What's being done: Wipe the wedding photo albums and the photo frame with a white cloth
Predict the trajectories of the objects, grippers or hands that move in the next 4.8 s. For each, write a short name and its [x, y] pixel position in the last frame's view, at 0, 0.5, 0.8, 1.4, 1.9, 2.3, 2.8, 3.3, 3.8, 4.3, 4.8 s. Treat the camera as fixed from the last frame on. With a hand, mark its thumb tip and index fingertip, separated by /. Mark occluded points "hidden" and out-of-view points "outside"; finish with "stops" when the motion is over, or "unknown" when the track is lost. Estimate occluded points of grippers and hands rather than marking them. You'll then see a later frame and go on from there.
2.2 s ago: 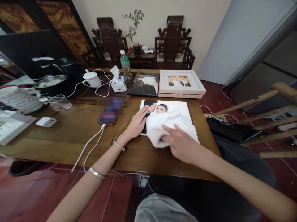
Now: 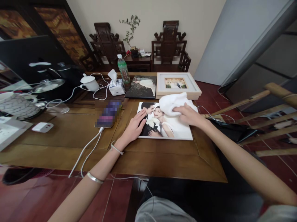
white cloth: [176, 104] [177, 133] [170, 108] [174, 124] [171, 118] [166, 99] [178, 135] [168, 108] [167, 108] [169, 133] [163, 101]
right hand: [184, 115]/[170, 112] [185, 149]/[170, 148] [179, 117]/[166, 116] [184, 138]/[168, 136] [181, 129]/[167, 129] [176, 105]/[166, 105] [184, 151]/[171, 151] [172, 120]/[161, 120] [166, 120]/[157, 117] [170, 149]/[158, 149] [159, 111]/[154, 110]

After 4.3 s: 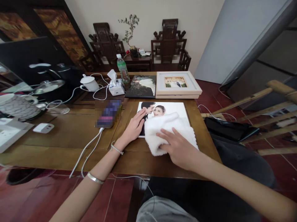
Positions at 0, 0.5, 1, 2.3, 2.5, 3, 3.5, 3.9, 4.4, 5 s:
white cloth: [169, 133] [163, 100] [169, 128] [165, 132] [176, 125] [149, 100] [175, 101] [186, 123] [180, 110] [182, 117]
right hand: [170, 148]/[158, 148] [159, 111]/[154, 109] [161, 145]/[156, 143] [165, 148]/[155, 150] [181, 140]/[167, 141] [148, 107]/[139, 108] [178, 110]/[166, 108] [193, 141]/[180, 141] [190, 121]/[176, 120] [190, 131]/[176, 131]

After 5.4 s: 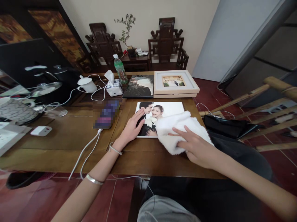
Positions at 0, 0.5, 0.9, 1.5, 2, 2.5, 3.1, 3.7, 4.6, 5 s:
white cloth: [181, 131] [171, 98] [175, 116] [172, 121] [167, 100] [177, 141] [161, 101] [166, 121] [161, 99] [165, 115]
right hand: [190, 148]/[175, 149] [176, 106]/[165, 106] [181, 129]/[168, 129] [179, 135]/[165, 135] [172, 102]/[161, 103] [179, 159]/[169, 161] [165, 107]/[157, 110] [163, 137]/[155, 135] [159, 108]/[154, 107] [164, 129]/[154, 127]

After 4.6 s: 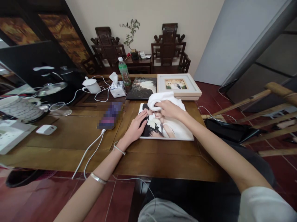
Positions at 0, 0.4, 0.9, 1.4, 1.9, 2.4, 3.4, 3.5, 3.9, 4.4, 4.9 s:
white cloth: [164, 102] [168, 118] [174, 126] [156, 116] [177, 121] [149, 102] [180, 136] [177, 125] [170, 100] [176, 122] [175, 122]
left hand: [147, 120]/[150, 113] [147, 120]/[150, 112] [147, 120]/[151, 113] [138, 116]/[141, 106] [151, 124]/[152, 114] [150, 123]/[152, 115] stops
right hand: [162, 110]/[156, 109] [167, 131]/[157, 129] [185, 139]/[168, 139] [153, 130]/[144, 128] [186, 133]/[172, 135] [148, 109]/[139, 109] [189, 153]/[171, 151] [185, 138]/[169, 136] [176, 101]/[168, 103] [185, 135]/[168, 133] [185, 133]/[170, 134]

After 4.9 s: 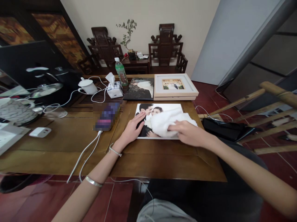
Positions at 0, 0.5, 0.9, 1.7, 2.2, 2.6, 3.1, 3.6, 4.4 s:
white cloth: [172, 122] [161, 101] [168, 124] [158, 104] [158, 134] [179, 116] [147, 102] [175, 106] [167, 107]
left hand: [146, 122]/[149, 114] [145, 122]/[148, 114] [144, 121]/[146, 111] [143, 120]/[146, 112] [136, 119]/[139, 107] [147, 123]/[148, 114] stops
right hand: [182, 133]/[167, 134] [167, 104]/[157, 106] [173, 139]/[159, 137] [161, 109]/[154, 111] [162, 149]/[151, 154] [188, 130]/[172, 128] [148, 110]/[138, 109] [182, 117]/[169, 115] [178, 111]/[167, 112]

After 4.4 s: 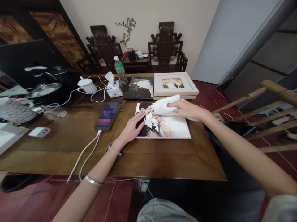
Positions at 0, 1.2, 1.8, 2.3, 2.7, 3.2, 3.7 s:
white cloth: [167, 106] [170, 124] [159, 100] [167, 141] [166, 113] [163, 134] [153, 103]
right hand: [178, 110]/[167, 111] [180, 135]/[164, 135] [163, 104]/[153, 104] [166, 159]/[155, 158] [164, 125]/[153, 121] [167, 148]/[154, 151] [152, 112]/[142, 110]

